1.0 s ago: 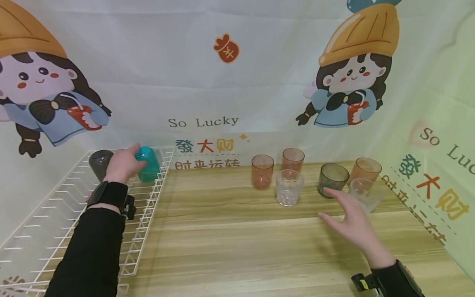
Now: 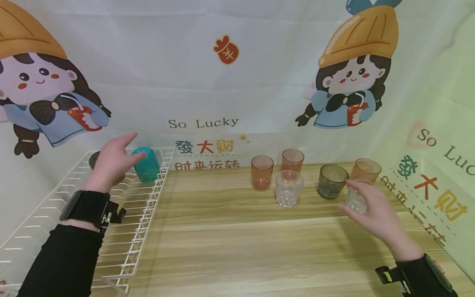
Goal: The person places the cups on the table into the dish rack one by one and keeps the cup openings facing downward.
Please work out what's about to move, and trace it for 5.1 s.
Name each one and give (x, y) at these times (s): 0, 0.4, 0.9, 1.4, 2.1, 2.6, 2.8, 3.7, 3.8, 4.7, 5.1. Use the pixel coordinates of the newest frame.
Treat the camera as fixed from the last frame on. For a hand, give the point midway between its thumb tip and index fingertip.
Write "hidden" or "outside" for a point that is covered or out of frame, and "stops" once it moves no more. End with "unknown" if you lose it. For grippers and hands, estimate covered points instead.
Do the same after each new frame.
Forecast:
clear faceted glass: (359, 199) (359, 199) (359, 199) (359, 199) (359, 199) (359, 199) (358, 199) (357, 202) (355, 202) (329, 200) (311, 196)
left hand: (143, 143) (146, 143) (153, 148) (164, 151) (183, 152) (193, 159) (197, 161) (213, 175) (214, 177) (223, 180) (225, 179)
right hand: (329, 192) (333, 190) (335, 190) (337, 189) (340, 189) (339, 191) (339, 194) (344, 200) (343, 201) (320, 201) (307, 195)

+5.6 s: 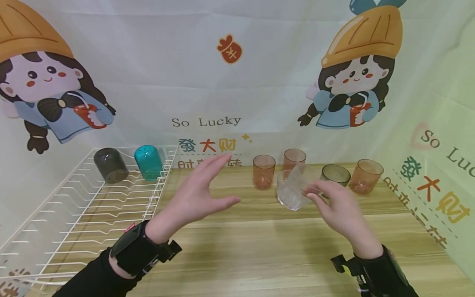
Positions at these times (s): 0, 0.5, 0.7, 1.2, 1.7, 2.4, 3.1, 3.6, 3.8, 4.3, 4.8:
clear faceted glass: (296, 188) (284, 182) (279, 181) (273, 178) (270, 176) (267, 175) (263, 175) (259, 174) (258, 174) (252, 173) (238, 167)
left hand: (230, 174) (235, 177) (237, 179) (245, 179) (249, 178) (252, 176) (248, 177) (244, 176) (243, 175) (237, 173) (223, 168)
right hand: (295, 190) (287, 186) (284, 184) (279, 181) (277, 180) (275, 179) (274, 181) (275, 181) (277, 181) (277, 183) (279, 185)

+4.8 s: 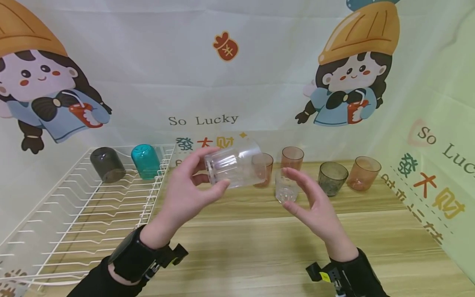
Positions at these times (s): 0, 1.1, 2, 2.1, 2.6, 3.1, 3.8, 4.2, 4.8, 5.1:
clear faceted glass: (235, 166) (197, 148) (160, 137) (157, 137) (143, 142) (130, 146) (115, 156) (112, 163) (106, 171) (104, 175)
left hand: (220, 167) (182, 149) (149, 138) (147, 137) (135, 136) (124, 142) (114, 149) (112, 156) (109, 165) (105, 166)
right hand: (276, 184) (285, 188) (296, 190) (297, 190) (301, 193) (303, 195) stops

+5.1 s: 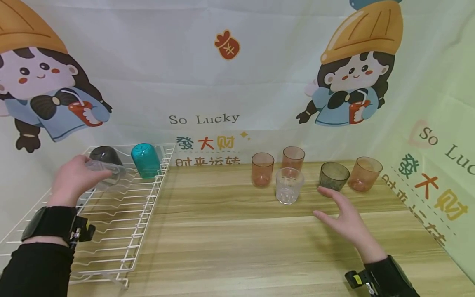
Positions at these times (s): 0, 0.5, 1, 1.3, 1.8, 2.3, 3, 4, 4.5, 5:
clear faceted glass: (104, 174) (96, 181) (92, 181) stops
left hand: (105, 165) (100, 176) (99, 176) (99, 176) (97, 176) (97, 174) (98, 177) (98, 171) (103, 163) (108, 160)

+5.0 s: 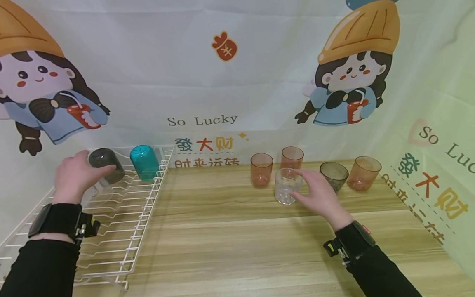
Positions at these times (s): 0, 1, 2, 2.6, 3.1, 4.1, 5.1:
clear faceted glass: (288, 186) (288, 186) (288, 186) (287, 186) (289, 184) (284, 181) (271, 176)
left hand: (107, 162) (119, 154) (134, 148) (145, 146) (154, 144) (170, 145) (193, 154)
right hand: (283, 179) (276, 182) (275, 187) (277, 188) (280, 186) (277, 183) (268, 180)

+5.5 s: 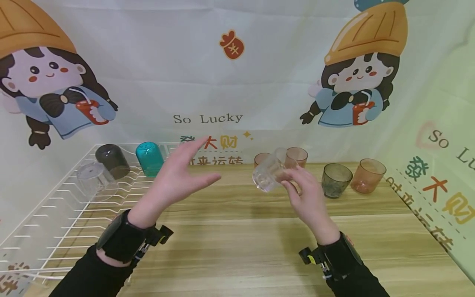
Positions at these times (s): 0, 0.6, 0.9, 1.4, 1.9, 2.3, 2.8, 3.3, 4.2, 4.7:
clear faceted glass: (271, 171) (267, 166) (266, 162) (265, 161) (261, 162) (261, 163) (259, 162) (257, 163) (254, 163) (246, 160)
left hand: (210, 155) (226, 166) (231, 166) (236, 163) (241, 161) (242, 163) (241, 163) (240, 164) (237, 163) (229, 161)
right hand: (272, 177) (270, 173) (270, 171) (272, 170) (268, 172) (267, 173) (266, 173) (264, 174) (270, 171) (276, 168)

